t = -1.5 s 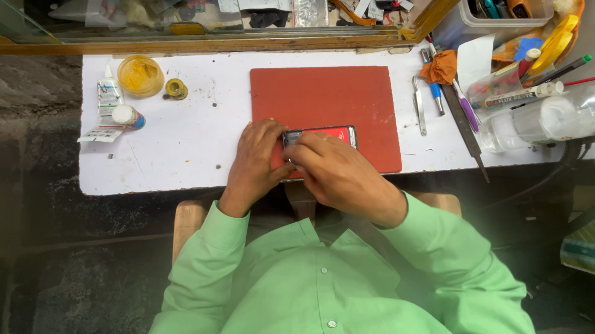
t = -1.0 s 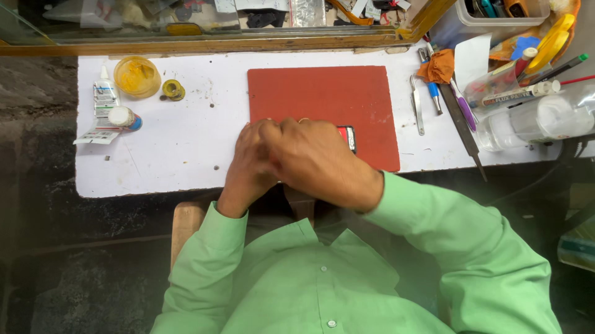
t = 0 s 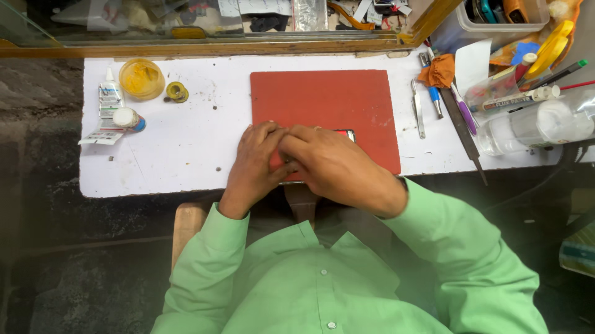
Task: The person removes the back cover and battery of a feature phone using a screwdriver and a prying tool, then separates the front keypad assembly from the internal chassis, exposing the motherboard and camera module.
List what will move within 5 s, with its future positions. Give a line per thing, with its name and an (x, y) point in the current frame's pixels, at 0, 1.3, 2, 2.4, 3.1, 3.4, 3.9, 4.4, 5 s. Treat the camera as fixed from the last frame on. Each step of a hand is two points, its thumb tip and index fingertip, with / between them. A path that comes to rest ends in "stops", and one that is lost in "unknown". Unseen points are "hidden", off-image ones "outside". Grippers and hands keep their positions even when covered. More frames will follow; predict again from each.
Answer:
grey precision screwdriver: hidden (317, 144) (330, 140) (322, 151) (308, 144) (287, 129) (280, 121) (280, 117) (280, 111)
left hand: (294, 167)/(286, 131) (281, 148)/(280, 145) (298, 170)/(279, 128) stops
right hand: (291, 166)/(289, 160) (322, 153)/(328, 144) (331, 147)/(340, 134) (326, 159)/(335, 146) (310, 152)/(308, 132) (289, 132)/(280, 115) (278, 129)/(265, 119) (274, 112)/(281, 105) (275, 124)/(274, 95)

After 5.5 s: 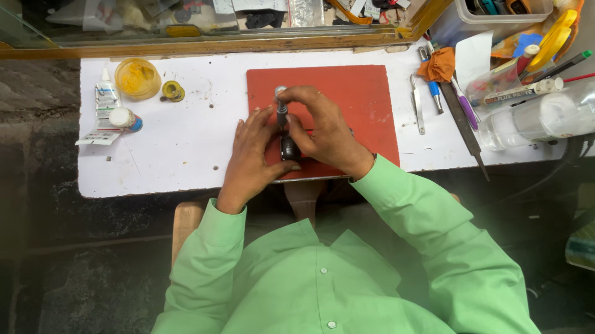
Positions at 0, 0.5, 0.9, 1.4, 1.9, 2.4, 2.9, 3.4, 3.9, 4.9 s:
grey precision screwdriver: (282, 111) (281, 117) (278, 121) (279, 118) (289, 118) (326, 107) (333, 111) (337, 112) (346, 117) (347, 113)
left hand: (297, 168)/(282, 126) (296, 167)/(284, 130) (294, 166)/(283, 127) (295, 166)/(278, 120) (298, 168)/(284, 128) (288, 147)/(279, 127) (286, 131)/(287, 124) (296, 131)/(298, 118) (286, 144)/(283, 126) (249, 95)/(248, 91)
right hand: (289, 117)/(283, 91) (284, 126)/(274, 96) (286, 129)/(271, 98) (277, 129)/(268, 92) (291, 128)/(289, 95) (322, 117)/(354, 79) (324, 122)/(359, 87) (329, 122)/(365, 88) (338, 126)/(375, 97) (340, 118)/(373, 97)

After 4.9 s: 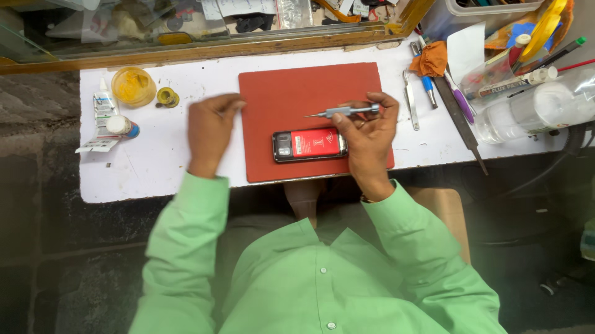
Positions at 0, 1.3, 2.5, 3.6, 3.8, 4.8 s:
black feature phone: (310, 145) (311, 145) (310, 145) (319, 133) (316, 135) (325, 138)
red phone battery: (315, 143) (315, 143) (315, 143) (328, 140) (329, 140) (334, 143)
grey precision screwdriver: (344, 111) (362, 116) (370, 140) (339, 119) (328, 113) (302, 90)
left hand: (246, 98)/(246, 94) (287, 140)/(283, 136) (294, 170)/(281, 130) (308, 152)/(312, 101) (307, 150)/(310, 109) (308, 148)/(306, 117)
right hand: (337, 116)/(369, 95) (354, 119)/(385, 101) (362, 147)/(406, 115) (327, 134)/(327, 105) (321, 131)/(305, 103) (301, 101)/(293, 77)

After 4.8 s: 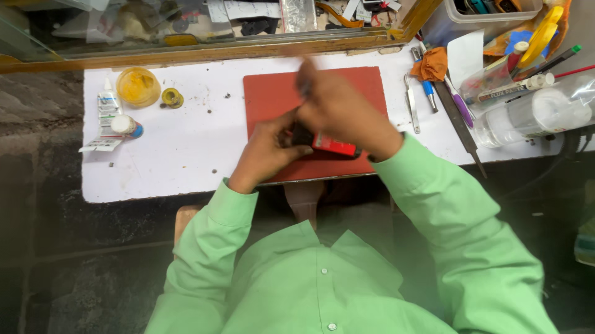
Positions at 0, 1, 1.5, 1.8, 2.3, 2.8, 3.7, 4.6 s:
black feature phone: (325, 141) (325, 111) (329, 117) (331, 115) (328, 112) (324, 105) (324, 104) (319, 123)
red phone battery: (335, 146) (325, 122) (328, 128) (330, 130) (327, 128) (324, 120) (197, 102) (200, 100)
grey precision screwdriver: (305, 93) (370, 106) (377, 97) (380, 95) (369, 119) (346, 134) (342, 131) (349, 128)
left hand: (309, 151)/(308, 120) (306, 86)/(332, 90) (312, 95)/(344, 91) (317, 97)/(345, 96) (332, 103)/(337, 85) (336, 124)/(331, 105) (196, 79)/(181, 83) (304, 132)/(295, 72)
right hand: (303, 103)/(296, 80) (417, 105)/(389, 116) (419, 62)/(386, 105) (425, 49)/(396, 94) (353, 110)/(361, 108) (335, 136)/(336, 120) (328, 137)/(334, 121) (339, 143)/(345, 131)

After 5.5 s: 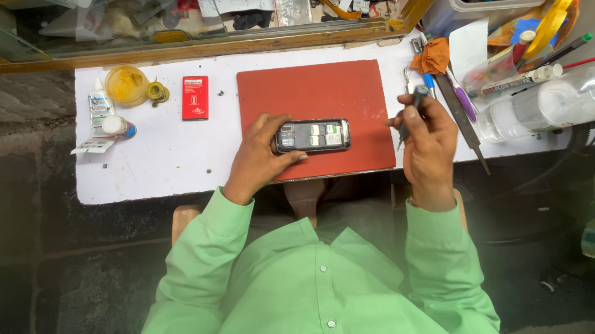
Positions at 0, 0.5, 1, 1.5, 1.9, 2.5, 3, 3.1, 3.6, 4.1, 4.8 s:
black feature phone: (312, 136) (313, 137) (314, 137) (316, 137) (316, 140) (313, 139) (315, 138) (314, 137) (306, 130) (309, 113) (309, 114)
grey precision screwdriver: (411, 116) (360, 155) (345, 151) (329, 147) (359, 128) (333, 117) (392, 109) (416, 104) (401, 108) (405, 111) (405, 111)
left hand: (305, 158)/(290, 119) (305, 162)/(291, 120) (307, 162)/(292, 120) (308, 161)/(294, 120) (307, 162)/(296, 122) (307, 162)/(295, 121) (306, 160)/(292, 120) (306, 160)/(290, 118) (296, 141)/(274, 112) (308, 119)/(286, 81) (299, 116)/(291, 81)
right hand: (408, 110)/(405, 101) (358, 161)/(363, 145) (342, 156)/(345, 142) (336, 156)/(336, 139) (359, 136)/(371, 119) (332, 122)/(333, 111) (388, 117)/(397, 115) (411, 107)/(427, 105) (394, 114)/(405, 114) (325, 135)/(316, 104) (325, 138)/(314, 106)

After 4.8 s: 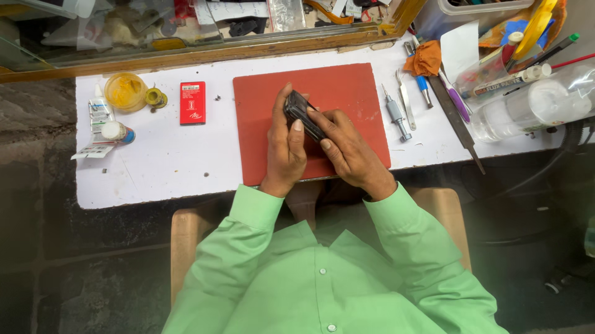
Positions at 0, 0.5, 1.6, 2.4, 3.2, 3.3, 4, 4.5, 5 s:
black feature phone: (306, 118) (307, 117) (345, 128) (343, 125) (306, 110) (303, 111) (303, 115) stops
grey precision screwdriver: (396, 113) (396, 113) (396, 113) (396, 113) (396, 113) (396, 113) (375, 101) (316, 94) (305, 88)
left hand: (296, 120)/(287, 85) (291, 122)/(289, 88) (354, 145)/(323, 104) (358, 143)/(331, 108) (292, 103)/(292, 78) (289, 95)/(291, 74) (300, 102)/(295, 82) stops
right hand: (321, 141)/(310, 110) (317, 144)/(309, 110) (353, 140)/(346, 104) (343, 129)/(340, 111) (322, 138)/(320, 113) (352, 120)/(359, 103) (378, 118)/(389, 103) (331, 107)/(326, 91) (320, 97)/(321, 83)

